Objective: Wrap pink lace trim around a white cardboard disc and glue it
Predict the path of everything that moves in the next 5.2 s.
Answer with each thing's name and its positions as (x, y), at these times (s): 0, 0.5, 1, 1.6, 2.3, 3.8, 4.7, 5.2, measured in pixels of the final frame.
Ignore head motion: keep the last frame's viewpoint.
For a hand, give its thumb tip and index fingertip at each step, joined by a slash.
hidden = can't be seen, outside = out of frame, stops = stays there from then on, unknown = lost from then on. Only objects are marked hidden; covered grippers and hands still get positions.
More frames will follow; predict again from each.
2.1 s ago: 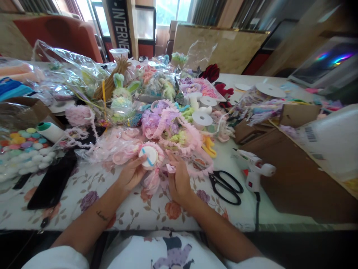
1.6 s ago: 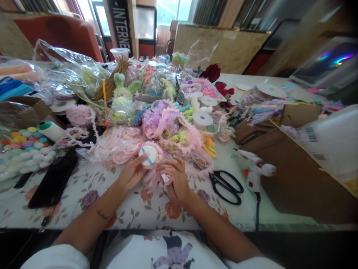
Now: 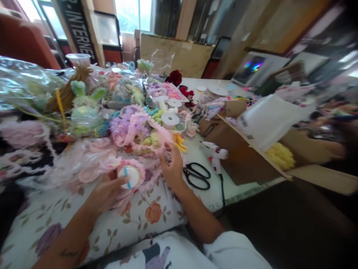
white cardboard disc with blue stripe: (129, 177) (122, 169) (121, 168) (119, 166) (121, 167) stops
white hot glue gun: (215, 154) (215, 154) (216, 154) (154, 171) (157, 171) (158, 172) (159, 166) (156, 172)
left hand: (130, 176)/(130, 169) (125, 167)/(124, 162) (124, 167)/(123, 162) (124, 169)/(123, 165) (126, 172)/(126, 165) (123, 170)/(122, 165) stops
right hand: (161, 153)/(164, 143) (218, 163)/(225, 161) (205, 162)/(205, 165) (145, 187)/(141, 184) (147, 184)/(148, 194) (146, 184)/(147, 187) (154, 172)/(150, 177) (148, 183)/(143, 191)

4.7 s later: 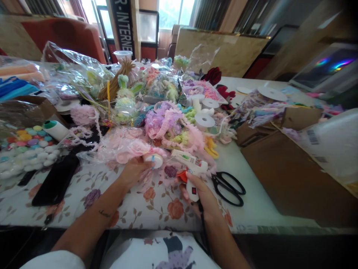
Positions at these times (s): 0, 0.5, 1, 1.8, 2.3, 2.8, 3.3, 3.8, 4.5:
right hand: (186, 172)/(179, 175) (179, 180)/(171, 186) (175, 180)/(170, 187) (177, 179)/(175, 191) (178, 180)/(172, 181) (177, 180)/(173, 190) (176, 181)/(175, 193) (177, 180)/(176, 193) (177, 180)/(172, 189)

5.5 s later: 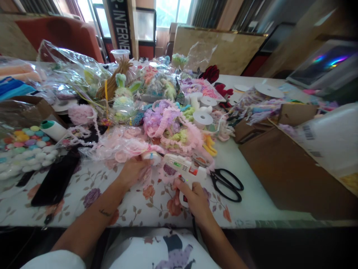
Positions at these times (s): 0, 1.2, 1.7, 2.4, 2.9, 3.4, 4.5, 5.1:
white cardboard disc with blue stripe: (151, 158) (149, 156) (144, 150) (149, 156) (153, 162) (155, 165) (156, 166) (154, 163)
pink lace trim: (189, 146) (189, 146) (189, 146) (194, 158) (181, 145) (175, 153) (175, 156) (174, 152)
white hot glue gun: (186, 170) (254, 162) (250, 161) stops
left hand: (155, 161)/(152, 156) (150, 154)/(149, 146) (144, 149)/(142, 144) (149, 154)/(148, 148) (156, 161)/(157, 158) (159, 165)/(159, 159) (160, 168)/(160, 162) (158, 164)/(159, 160)
right hand: (175, 180)/(174, 190) (243, 165)/(242, 167) (249, 172)/(250, 175) (200, 156)/(203, 157) (176, 140)/(178, 149) (171, 151)/(171, 159) (166, 157)/(163, 159) (165, 156)/(164, 151)

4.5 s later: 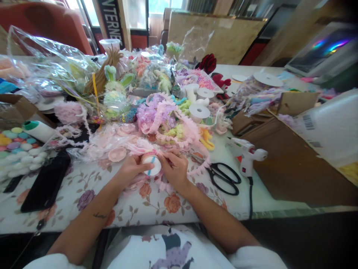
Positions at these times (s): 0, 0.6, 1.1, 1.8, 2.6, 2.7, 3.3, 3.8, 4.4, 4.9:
pink lace trim: (171, 152) (170, 148) (170, 148) (170, 150) (166, 160) stops
left hand: (155, 166)/(155, 159) (153, 162)/(154, 157) (153, 160)/(153, 156) (153, 161)/(154, 157) (154, 162)/(155, 158) (154, 161)/(154, 157) (152, 158)/(152, 152) stops
right hand: (161, 154)/(158, 157) (160, 153)/(159, 148) (160, 153)/(161, 155) (160, 153)/(161, 150) (160, 152)/(162, 153) (160, 152)/(163, 154) (161, 153)/(164, 154) (161, 155)/(165, 157) (160, 155)/(164, 157) (158, 155)/(162, 158)

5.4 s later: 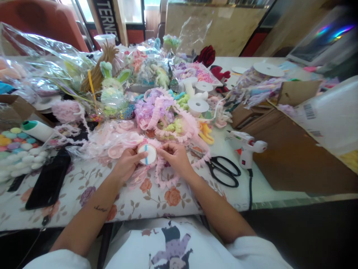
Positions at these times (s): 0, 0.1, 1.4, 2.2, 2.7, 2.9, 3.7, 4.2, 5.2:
white cardboard disc with blue stripe: (147, 154) (147, 154) (151, 152) (154, 166) (155, 166) (156, 166) (158, 164) (157, 164) (153, 160)
pink lace trim: (163, 158) (163, 158) (164, 150) (164, 155) (165, 155) (165, 155) (167, 153) (167, 153) (163, 153)
left hand: (150, 152)/(149, 148) (150, 152)/(149, 150) (151, 155)/(150, 148) (149, 152)/(145, 152) (148, 151)/(142, 156) (149, 153)/(142, 156) (148, 153)/(145, 152) (148, 152)/(146, 152) (144, 148)/(146, 145)
right hand: (157, 149)/(160, 153) (157, 149)/(159, 153) (153, 155)/(156, 148) (154, 164)/(154, 157) (155, 164)/(153, 154) (155, 163)/(153, 154) (157, 161)/(156, 153) (157, 162)/(156, 155) (154, 161)/(156, 154)

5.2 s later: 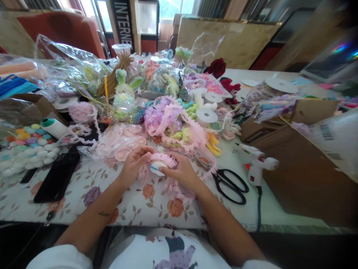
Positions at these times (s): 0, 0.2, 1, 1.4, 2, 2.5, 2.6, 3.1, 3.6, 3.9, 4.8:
pink lace trim: (169, 161) (169, 160) (170, 159) (171, 156) (170, 157) (168, 157) (168, 158) (165, 161) (166, 164) (168, 159) (161, 155)
left hand: (151, 154)/(153, 151) (152, 155)/(152, 152) (154, 158)/(151, 154) (158, 161)/(157, 152) (158, 162)/(154, 156) (154, 163)/(152, 155) (153, 161)/(152, 157) (157, 170)/(155, 153) (157, 161)/(155, 161) (161, 167)/(157, 151) (157, 162)/(155, 148)
right hand: (160, 168)/(162, 161) (159, 166)/(163, 160) (160, 164)/(164, 158) (161, 161)/(164, 155) (161, 162)/(164, 158) (163, 163)/(165, 153) (163, 164)/(165, 154) (160, 168)/(161, 157) (159, 172)/(161, 162) (159, 166)/(163, 159) (158, 171)/(153, 170)

